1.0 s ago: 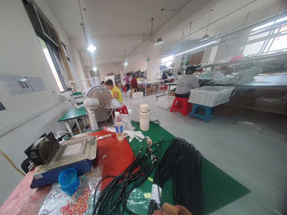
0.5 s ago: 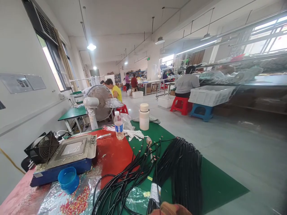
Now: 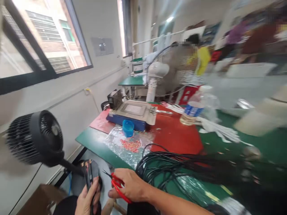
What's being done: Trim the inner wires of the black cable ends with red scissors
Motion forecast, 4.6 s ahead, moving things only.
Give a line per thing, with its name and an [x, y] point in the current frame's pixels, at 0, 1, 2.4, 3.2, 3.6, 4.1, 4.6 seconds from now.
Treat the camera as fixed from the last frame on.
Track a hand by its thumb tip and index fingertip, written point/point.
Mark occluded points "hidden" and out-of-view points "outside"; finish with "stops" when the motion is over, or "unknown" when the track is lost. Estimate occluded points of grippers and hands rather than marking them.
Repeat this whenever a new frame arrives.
red scissors: [117, 185] [115, 194] [119, 183] [118, 182] stops
bunch of black cables with stripped ends: [89, 178] [90, 188] [100, 191] [100, 190] [100, 190] [101, 189] [100, 187]
left hand: [95, 181]/[97, 181] [98, 184]/[101, 186] [109, 192]/[111, 198] [108, 190]/[110, 195] [109, 190]/[110, 196] [110, 190]/[111, 194] [109, 190]/[109, 191]
right hand: [106, 197]/[116, 187] [110, 195]/[123, 197] [109, 184]/[117, 200] [108, 185]/[115, 195] [109, 183]/[114, 194] stops

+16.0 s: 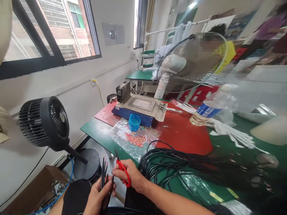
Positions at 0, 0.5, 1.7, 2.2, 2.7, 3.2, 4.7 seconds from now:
red scissors: [122, 168] [122, 168] [119, 182] [122, 173] [122, 170] [123, 167] [124, 170]
bunch of black cables with stripped ends: [104, 176] [106, 175] [95, 171] [97, 170] [102, 173] [103, 173] [105, 176]
left hand: [112, 178]/[113, 178] [112, 177]/[113, 187] [104, 172]/[104, 173] [107, 171]/[108, 170] [115, 175]/[115, 178] [114, 174]/[114, 177] [115, 179]/[116, 181]
right hand: [112, 172]/[114, 177] [113, 175]/[115, 179] [111, 185]/[124, 188] [111, 174]/[121, 183] [113, 173]/[118, 181] [114, 170]/[119, 178] [115, 174]/[122, 183]

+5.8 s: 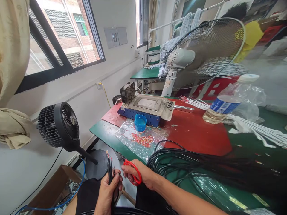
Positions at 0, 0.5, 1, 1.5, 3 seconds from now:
left hand: [119, 173]/[120, 175] [121, 176]/[122, 177] [118, 174]/[119, 171] [120, 174]/[121, 170] [118, 174]/[118, 167]

